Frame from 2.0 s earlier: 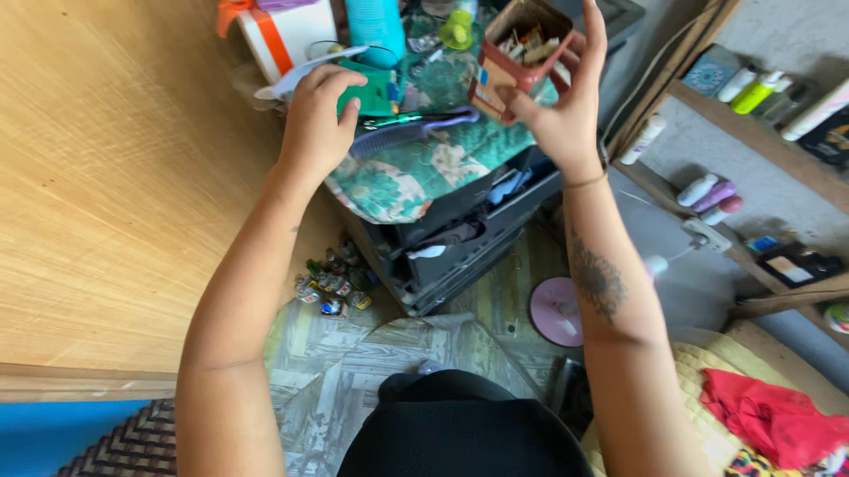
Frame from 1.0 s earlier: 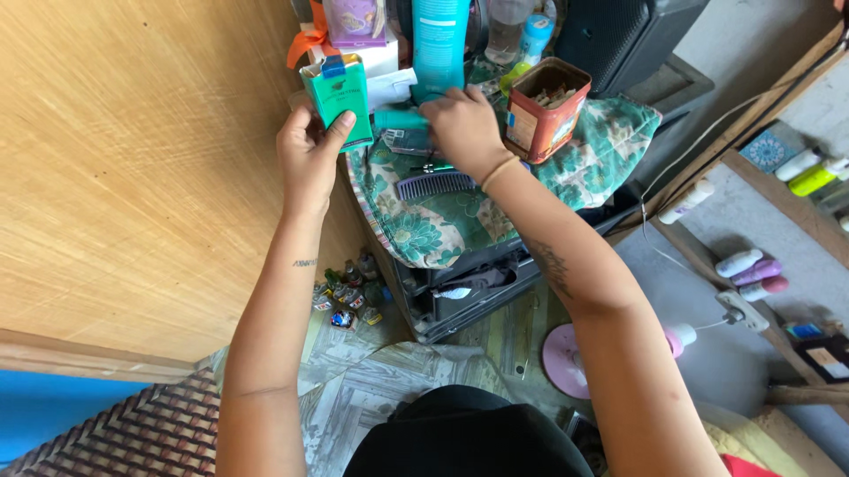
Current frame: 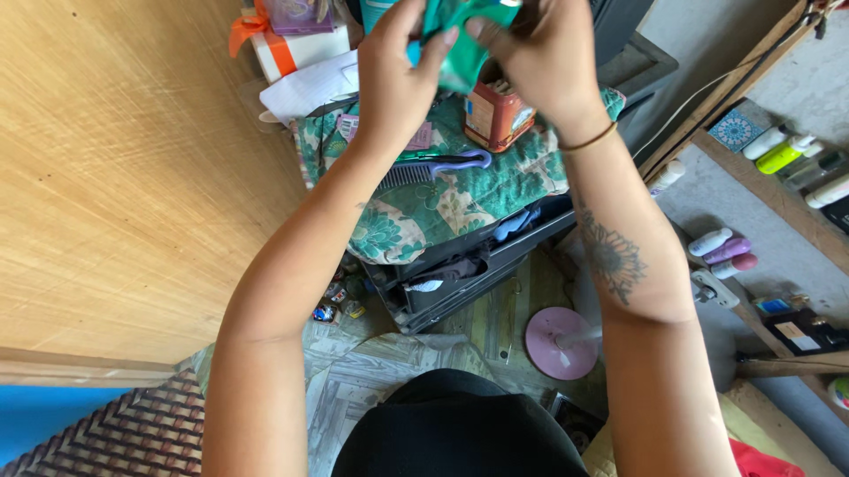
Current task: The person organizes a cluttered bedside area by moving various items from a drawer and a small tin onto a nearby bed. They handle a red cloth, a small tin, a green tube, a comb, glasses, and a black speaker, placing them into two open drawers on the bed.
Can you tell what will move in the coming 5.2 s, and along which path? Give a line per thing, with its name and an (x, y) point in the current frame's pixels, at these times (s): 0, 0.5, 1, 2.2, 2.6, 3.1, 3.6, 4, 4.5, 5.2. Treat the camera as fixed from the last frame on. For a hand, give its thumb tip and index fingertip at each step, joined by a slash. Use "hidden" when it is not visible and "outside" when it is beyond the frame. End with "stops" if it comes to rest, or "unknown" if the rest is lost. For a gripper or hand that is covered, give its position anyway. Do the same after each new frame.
green cigarette pack: (448, 50) (498, 64) (480, 25) stops
green cigarette pack: (475, 37) (517, 56) (515, 49) (506, 31) stops
white folded paper: (312, 86) (322, 85) (319, 80) (343, 92) (340, 32) (538, 39) (537, 53) (532, 39) (525, 51) (525, 51)
purple-tinted glasses: (332, 117) (332, 117) (332, 117) (376, 127) (391, 131) (418, 154) (439, 172) (439, 172) (439, 172) (398, 137)
left hand: (449, 36)/outside (302, 71)/(293, 49) (305, 112)/(310, 95) (329, 121)/(315, 110) (341, 28)/(334, 28) (515, 54)/(512, 52) (509, 54)/(511, 40) (495, 56)/(503, 34) (362, 136)/(392, 93) (360, 187)/(379, 118)
right hand: (479, 25)/outside (516, 57)/(514, 22) (521, 56)/outside (413, 121)/(408, 116) (424, 156)/(416, 122) (430, 179)/(421, 142) (499, 163)/(489, 132) (525, 80)/(517, 77) (489, 137)/(457, 114) (418, 153)/(418, 123)

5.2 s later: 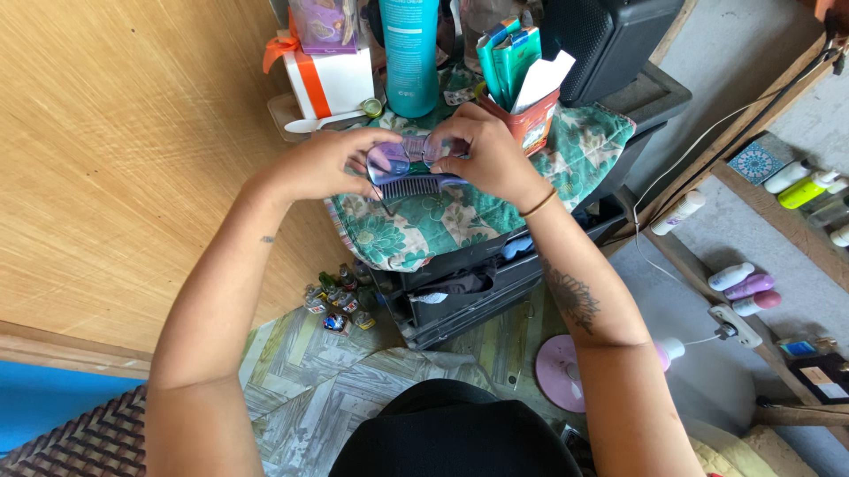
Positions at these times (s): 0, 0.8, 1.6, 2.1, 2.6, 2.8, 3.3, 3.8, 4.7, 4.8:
purple-tinted glasses: (417, 156) (391, 150) (297, 141) (310, 135) (323, 131) (321, 131) (323, 132) (321, 129) (330, 128) (329, 125)
red pill blister pack: hidden hidden hidden hidden hidden hidden hidden hidden (416, 115) (429, 104)
left hand: (378, 200)/(400, 138) (380, 199)/(373, 137) (330, 161)/(326, 149) (343, 148)/(335, 138) (349, 151)/(337, 139) (347, 153)/(335, 140) (348, 153)/(335, 135) (349, 151)/(337, 137) (357, 148)/(347, 136) (358, 148)/(349, 136)
right hand: (435, 172)/(436, 144) (389, 193)/(401, 66) (341, 105)/(337, 89) (406, 104)/(404, 95) (415, 115)/(410, 106) (372, 131)/(367, 115) (369, 127)/(372, 123) (394, 116)/(394, 98) (434, 115)/(428, 108) (449, 104)/(442, 96)

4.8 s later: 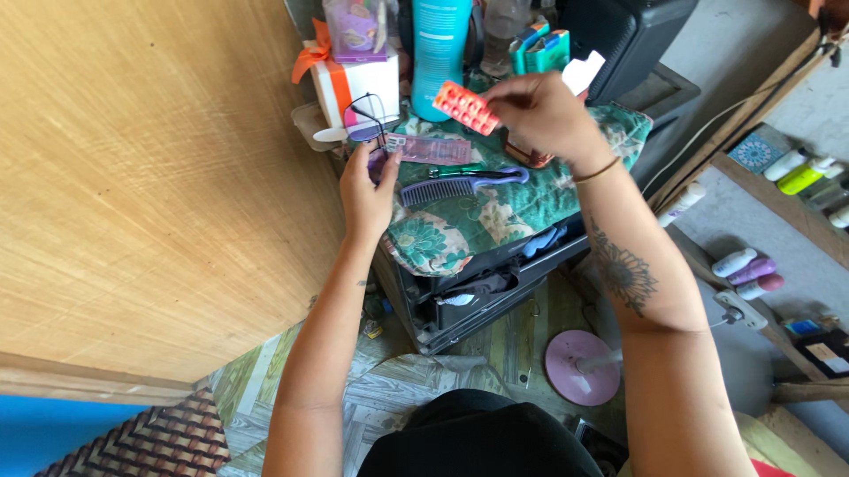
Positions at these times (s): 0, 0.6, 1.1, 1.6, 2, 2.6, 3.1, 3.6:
red rectangular tin: (531, 150) (531, 150) (531, 150) (531, 150) (531, 150) (572, 127) (394, 166) (216, 380)
green cigarette pack: (527, 46) (527, 46) (527, 46) (527, 46) (527, 46) (524, 61) (325, 230) (123, 401)
green cigarette pack: (549, 54) (549, 54) (549, 54) (549, 54) (549, 54) (548, 60) (342, 226) (142, 388)
white folded paper: (582, 72) (582, 72) (582, 72) (582, 72) (582, 72) (584, 73) (370, 229) (181, 367)
purple-tinted glasses: (369, 133) (367, 134) (366, 133) (382, 129) (566, 153) (697, 165) (624, 171) (332, 361)
red pill blister pack: (466, 107) (501, 113) (653, 41) (604, 122) (617, 120) (617, 120) hidden hidden
small round yellow-green lid: (495, 106) (495, 106) (495, 106) (495, 106) (495, 106) (630, 112) (348, 301) (179, 416)
left hand: (397, 155)/(387, 142) (398, 154)/(387, 142) (397, 156)/(388, 143) (413, 153)/(406, 136) (559, 190)/(548, 158) (577, 122)/(529, 51) (389, 176)/(350, 165) (219, 392)/(160, 395)
right hand: (493, 108)/(484, 100) (532, 121)/(527, 113) (668, 73)/(668, 62) (612, 123)/(615, 109) (574, 152)/(571, 138) (713, 161)/(715, 157) (645, 163)/(648, 153) (349, 358)/(338, 348)

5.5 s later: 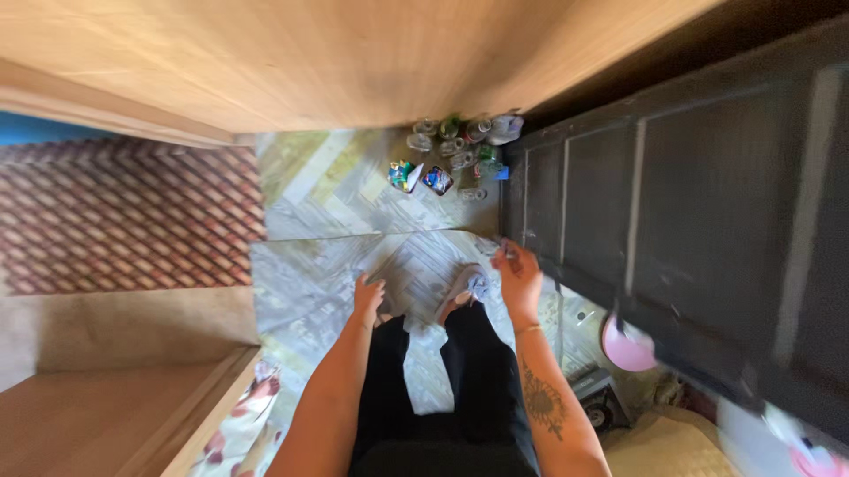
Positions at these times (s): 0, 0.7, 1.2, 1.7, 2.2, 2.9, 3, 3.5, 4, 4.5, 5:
purple-tinted glasses: (504, 249) (508, 253) (497, 252) (509, 250) (536, 254) (546, 302) (570, 327) (663, 452) outside outside outside
left hand: (388, 265)/(369, 253) (282, 301)/(278, 292) (265, 293)/(269, 288) (263, 295)/(268, 294) (285, 257)/(288, 255) (504, 328)/(509, 283) (540, 358)/(555, 315) (638, 469)/(652, 445) outside outside outside
right hand: (499, 251)/(504, 242) (520, 261)/(521, 254) (502, 252)/(508, 239) (511, 250)/(516, 237) (545, 259)/(550, 245) (566, 304)/(561, 302) (578, 321)/(572, 317) (660, 465)/(642, 449) outside outside outside

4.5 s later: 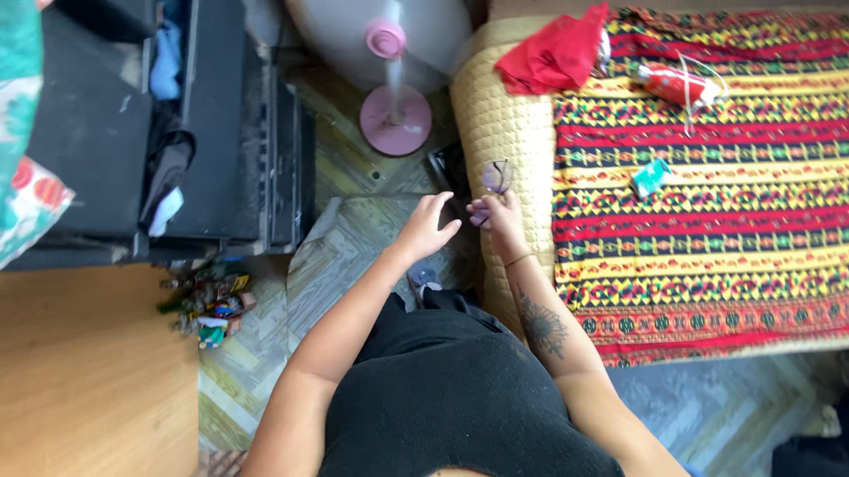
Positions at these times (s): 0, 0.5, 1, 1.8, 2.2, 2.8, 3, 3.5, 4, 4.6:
purple-tinted glasses: (492, 188) (500, 178) (614, 184) hidden hidden hidden hidden hidden hidden (636, 207)
green floral cloth: (19, 133) (19, 133) (19, 133) (19, 133) outside outside outside outside stops
black plastic drawer full of clutter: hidden hidden hidden (122, 199) (122, 199) (36, 195) (44, 192) (125, 191) (167, 207) (211, 212)
left hand: (458, 223)/(449, 191) (469, 216)/(463, 175) (459, 213)/(448, 171) (160, 232)/(113, 219) (22, 277)/outside outside outside outside (141, 278)/(111, 286) (224, 282)/(192, 275)
right hand: (486, 198)/(490, 186) (499, 186)/(502, 172) (606, 148)/(659, 145) (121, 162)/(84, 132) outside outside (19, 198)/outside (200, 198)/(166, 203) (282, 223)/(250, 228) (364, 247)/(344, 251)

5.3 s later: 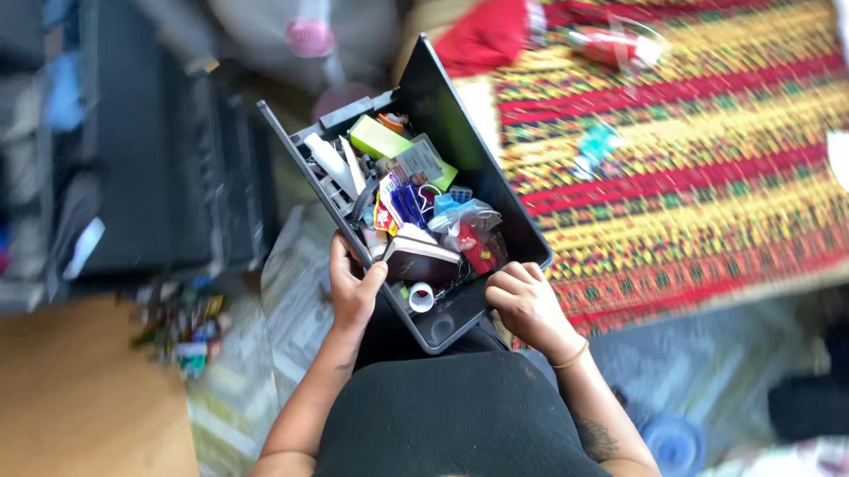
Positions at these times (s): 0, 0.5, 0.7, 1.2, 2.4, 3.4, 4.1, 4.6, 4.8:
black plastic drawer full of clutter: (411, 212) (615, 238) (641, 253) (631, 239) (503, 261) hidden hidden hidden hidden
left hand: (382, 263)/(367, 241) (555, 231)/(543, 218) (592, 237)/(590, 223) (552, 225)/(561, 198) (148, 264)/(114, 255) (135, 253)/(101, 269) (24, 235)/outside outside outside
right hand: (496, 302)/(495, 303) (594, 334)/(595, 325) (595, 332)/(597, 322) (558, 285)/(564, 270) (148, 265)/(126, 240) (134, 257)/(98, 247) outside outside outside

